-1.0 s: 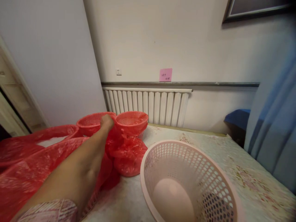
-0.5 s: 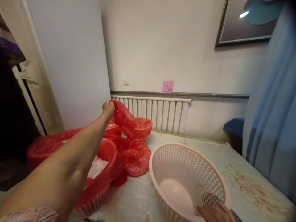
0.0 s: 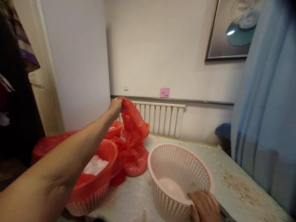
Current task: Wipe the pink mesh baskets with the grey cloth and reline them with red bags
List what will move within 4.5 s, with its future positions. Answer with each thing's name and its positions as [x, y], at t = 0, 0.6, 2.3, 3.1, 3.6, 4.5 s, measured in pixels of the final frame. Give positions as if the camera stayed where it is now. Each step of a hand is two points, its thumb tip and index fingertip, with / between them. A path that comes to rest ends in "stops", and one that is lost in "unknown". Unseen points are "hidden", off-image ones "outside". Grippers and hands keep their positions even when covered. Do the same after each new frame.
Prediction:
red plastic bag: hidden [172, 138] [199, 163] [198, 171] [182, 174] [170, 169]

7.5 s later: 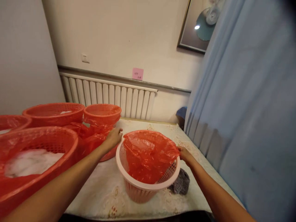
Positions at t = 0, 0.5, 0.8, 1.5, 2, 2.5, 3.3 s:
left hand: [124, 135]/[127, 133] [134, 156]/[136, 157] [132, 152]/[131, 157] [133, 180]/[133, 184] [132, 164]/[134, 169] [136, 176]/[135, 182] [129, 189]/[133, 195]
right hand: [174, 150]/[172, 151] [163, 165]/[157, 156] [171, 157]/[171, 158] [177, 183]/[177, 188] [181, 176]/[178, 179] [180, 171]/[177, 172] [155, 183]/[149, 182]

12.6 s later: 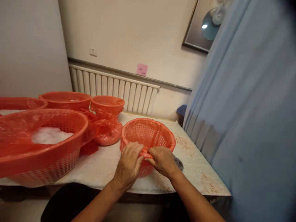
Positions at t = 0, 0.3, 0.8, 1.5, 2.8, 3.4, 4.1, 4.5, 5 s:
left hand: [139, 155]/[141, 147] [145, 156]/[144, 159] [144, 157]/[148, 152] [146, 155]/[147, 151] [143, 150]/[145, 147] [142, 150]/[142, 151] [138, 148]/[137, 148] [142, 152]/[140, 154] [139, 150]/[138, 150]
right hand: [145, 159]/[151, 157] [155, 162]/[156, 156] [148, 156]/[153, 158] [150, 155]/[154, 157] [152, 153]/[154, 154] [158, 154]/[158, 151] [161, 151]/[160, 151] [150, 157]/[149, 151] [169, 146]/[168, 138]

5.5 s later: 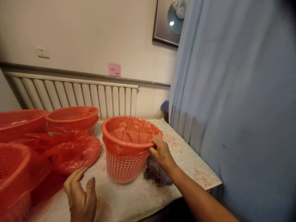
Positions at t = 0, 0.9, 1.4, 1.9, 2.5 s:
pink mesh basket: [129, 149] [162, 116] [166, 116] stops
red plastic bag: [131, 136] [163, 110] [166, 111] stops
left hand: [93, 177]/[88, 166] [128, 163]/[128, 158] unknown
right hand: [150, 146]/[150, 149] [166, 114]/[166, 115] [168, 115]/[168, 115] [166, 120]/[166, 115] [141, 185]/[136, 185]

